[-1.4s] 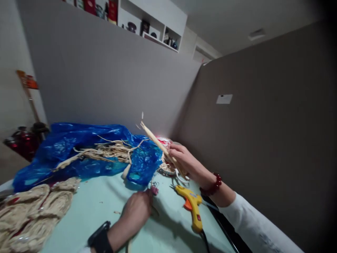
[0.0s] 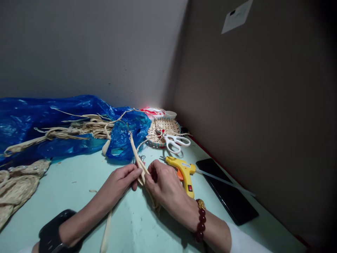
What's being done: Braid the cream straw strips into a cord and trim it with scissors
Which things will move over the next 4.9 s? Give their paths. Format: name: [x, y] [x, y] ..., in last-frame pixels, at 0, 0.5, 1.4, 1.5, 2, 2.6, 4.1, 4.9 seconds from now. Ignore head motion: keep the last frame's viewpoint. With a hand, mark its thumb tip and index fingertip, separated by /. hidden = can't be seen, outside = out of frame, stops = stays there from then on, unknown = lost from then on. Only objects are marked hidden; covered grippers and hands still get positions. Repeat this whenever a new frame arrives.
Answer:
wide cream straw strip: [144, 172] [143, 181] [141, 167] [142, 166] [319, 53] [145, 153] [65, 117] hidden
right hand: [147, 174]/[150, 178] [151, 172]/[150, 177] [168, 155]/[167, 156] [170, 151]/[174, 149] [255, 90]/[245, 101] [130, 168]/[135, 172] [71, 126]/[75, 121] [105, 140]/[117, 148]

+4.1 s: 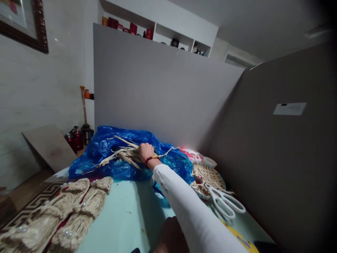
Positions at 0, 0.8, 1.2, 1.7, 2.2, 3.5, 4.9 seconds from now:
braided cream straw cord: hidden [185, 232] [191, 238] [193, 240] [192, 239] hidden [193, 233]
tapered cream straw strip: hidden [181, 177] [211, 230] [198, 230] [196, 230] [209, 232] outside
right hand: [134, 153]/[136, 149] [182, 185]/[186, 194] [215, 239]/outside [207, 241]/[211, 252] [200, 240]/[206, 247] [213, 244]/[221, 252] outside

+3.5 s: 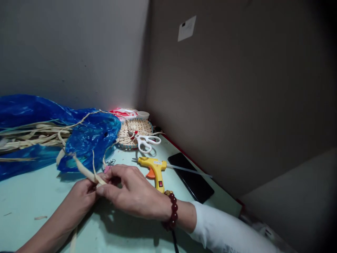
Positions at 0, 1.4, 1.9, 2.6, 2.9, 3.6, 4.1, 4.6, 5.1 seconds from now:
tapered cream straw strip: [98, 181] [122, 206] [109, 195] [111, 176] [114, 175] [114, 175] [115, 179] [112, 184] [112, 182]
right hand: [101, 188]/[110, 190] [156, 235]/[149, 241] [116, 201]/[115, 207] [113, 179]/[116, 191] [116, 177]/[122, 188] [117, 175]/[120, 181] [120, 177]/[121, 185] [117, 189]/[119, 198] [121, 184]/[119, 191]

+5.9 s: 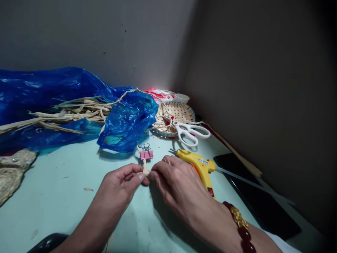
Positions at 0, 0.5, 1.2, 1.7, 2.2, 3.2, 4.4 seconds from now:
braided cream straw cord: [145, 171] [143, 171] [143, 174] [143, 173] [142, 176] [139, 179] [145, 177]
tapered cream straw strip: hidden hidden [141, 192] [135, 219] [131, 225] [128, 239] [153, 231]
left hand: [148, 172]/[147, 176] [146, 173]/[141, 184] [149, 171]/[145, 182] [148, 174]/[145, 176] [143, 179]/[144, 186] [138, 178]/[138, 195] [149, 175]/[152, 175]
right hand: [155, 175]/[158, 186] [155, 181]/[153, 188] [140, 197]/[140, 193] [152, 176]/[150, 194] [149, 174]/[147, 190] [146, 177]/[142, 186] [149, 176]/[151, 182]

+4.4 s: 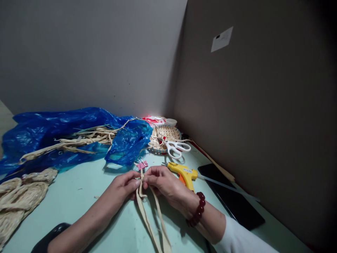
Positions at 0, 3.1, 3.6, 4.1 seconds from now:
long narrow cream straw strip: [216, 163] hidden [218, 158] [210, 131]

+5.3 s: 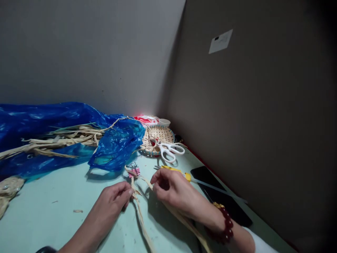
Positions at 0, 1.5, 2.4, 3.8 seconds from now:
long narrow cream straw strip: [171, 209] [156, 203] [172, 174] [126, 179]
left hand: [137, 187]/[128, 201] [139, 190]/[135, 195] [139, 187]/[131, 197] [140, 195]/[141, 183]
right hand: [156, 191]/[152, 189] [185, 212]/[187, 218] [184, 201]/[186, 213] [142, 195]/[140, 200]

